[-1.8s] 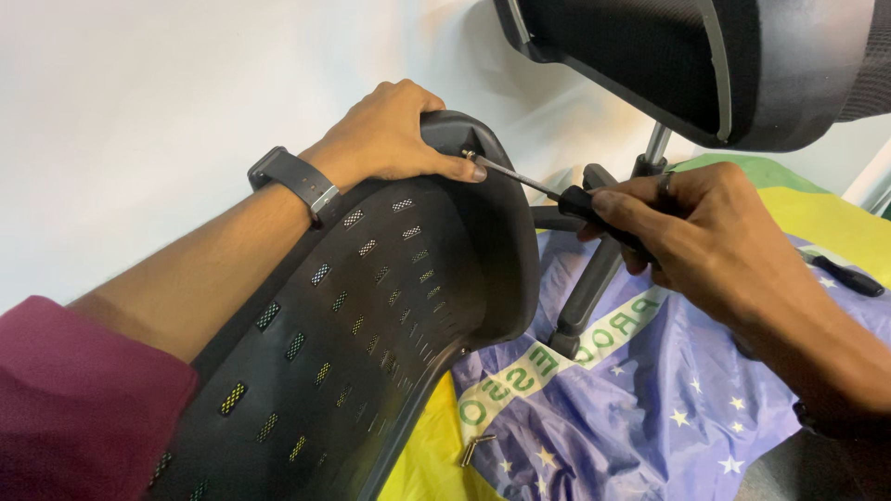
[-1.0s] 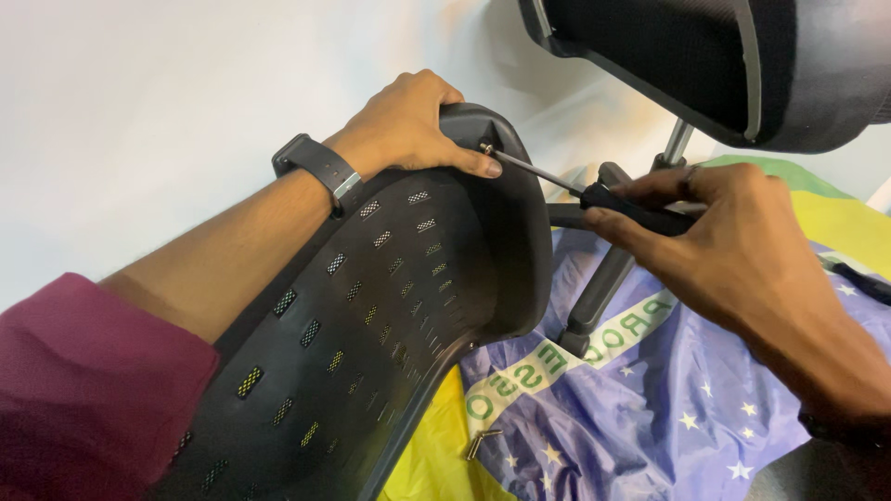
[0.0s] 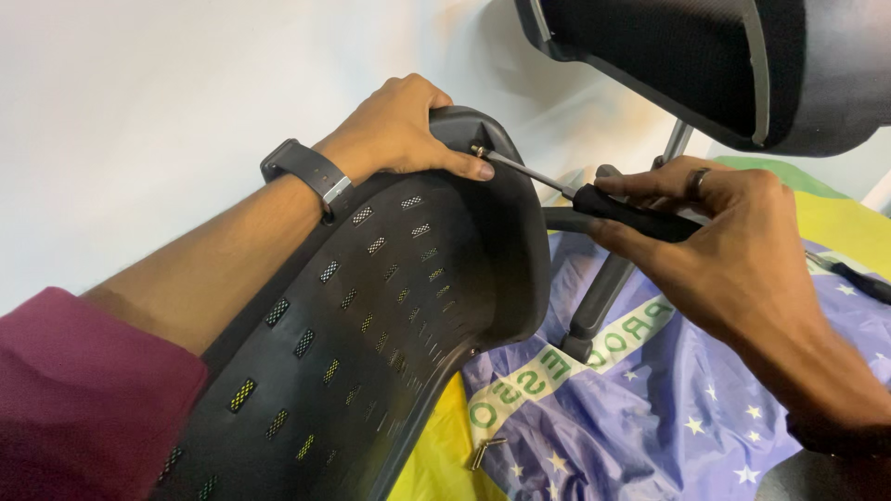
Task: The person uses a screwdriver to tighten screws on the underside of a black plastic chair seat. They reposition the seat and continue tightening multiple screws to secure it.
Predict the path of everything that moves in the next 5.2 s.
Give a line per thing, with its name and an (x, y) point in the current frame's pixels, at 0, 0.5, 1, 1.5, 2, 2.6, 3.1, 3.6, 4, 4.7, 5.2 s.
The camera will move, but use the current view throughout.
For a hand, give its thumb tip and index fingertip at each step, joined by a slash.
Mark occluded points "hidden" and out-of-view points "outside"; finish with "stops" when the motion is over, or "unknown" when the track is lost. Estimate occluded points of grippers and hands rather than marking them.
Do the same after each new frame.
large black-handled screwdriver: (592, 200) (594, 198) (593, 205) (595, 211) (590, 209) (584, 222) (583, 215) (588, 236) (571, 326) (485, 449) (469, 465)
left hand: (476, 182)/(445, 137) (475, 181)/(438, 140) (476, 184)/(441, 143) (476, 189)/(443, 137) (475, 190)/(441, 136) (478, 189)/(441, 144) (482, 160)/(447, 146) (477, 192)/(487, 170) (473, 196)/(494, 157) (501, 190)/(509, 172) (491, 188)/(492, 167)
right hand: (593, 226)/(606, 185) (599, 229)/(613, 204) (599, 236)/(617, 206) (600, 241)/(614, 213) (592, 234)/(606, 206) (592, 249)/(609, 228) (586, 247)/(608, 221) (599, 251)/(605, 289) (571, 337)/(573, 374) (485, 477)/(487, 446) (467, 476)/(469, 461)

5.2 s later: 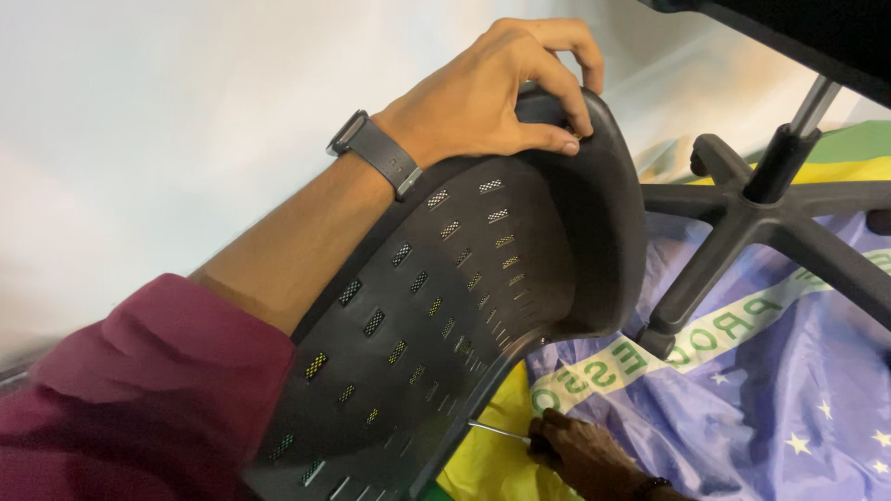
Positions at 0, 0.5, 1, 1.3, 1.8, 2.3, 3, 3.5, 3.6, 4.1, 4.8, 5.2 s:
black perforated plastic chair shell: (443, 295) (439, 289) (452, 289) (464, 290) (489, 282) (574, 237) (577, 252) (622, 244) (626, 245) (516, 236) (491, 247) (493, 256)
large black-handled screwdriver: (536, 444) (562, 420) (500, 471) (499, 465) (642, 416) outside (878, 271) (880, 246) (880, 255) (755, 243) (844, 209) (833, 222)
left hand: (575, 156)/(578, 131) (582, 158)/(586, 131) (591, 142)/(591, 116) (602, 154)/(580, 68) (477, 228)/(437, 199) (580, 187)/(569, 113) (595, 191)/(560, 159) (654, 162)/(621, 119) (649, 162)/(622, 118) (694, 128)/(745, 37) (670, 109)/(731, 18) (682, 118)/(732, 45)
right hand: (533, 455)/(536, 439) (567, 435)/(559, 418) (499, 488)/(504, 474) (493, 482)/(499, 469) (608, 427)/(630, 422) (790, 328)/(866, 344) (779, 268)/(845, 282) (792, 250)/(852, 269) (793, 254)/(852, 274) (685, 252)/(740, 267) (877, 195)/(832, 269) (872, 210)/(814, 266)

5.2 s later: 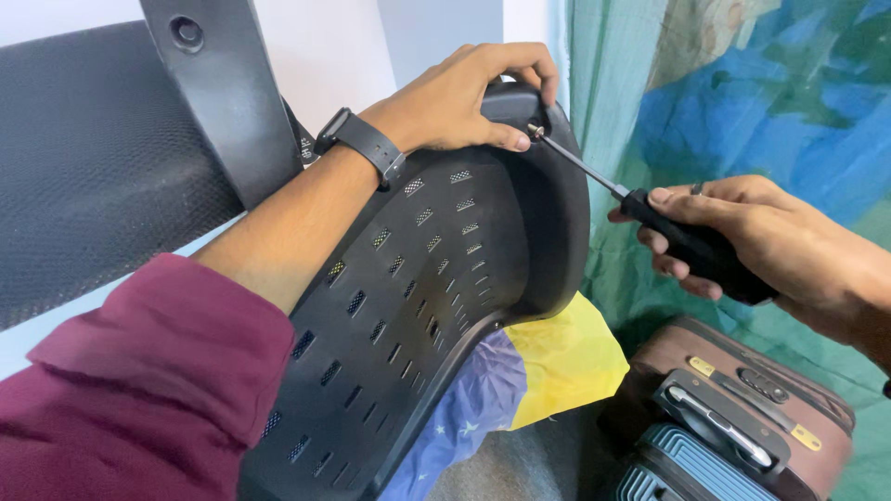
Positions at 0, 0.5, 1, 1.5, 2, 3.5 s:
black perforated plastic chair shell: (408, 289) (407, 293) (416, 286) (410, 283) (436, 283) (443, 279)
large black-handled screwdriver: (640, 206) (640, 207) (647, 202) (671, 221) (679, 130) (626, 93)
left hand: (521, 151)/(537, 97) (529, 154)/(533, 126) (543, 152)/(550, 126) (537, 148)/(543, 122) (560, 153)/(553, 105) (542, 128)/(545, 104)
right hand: (658, 193)/(641, 239) (658, 198)/(621, 231) (665, 193)/(625, 223) (701, 211)/(650, 235) (625, 146)/(645, 153) (564, 136)/(600, 137)

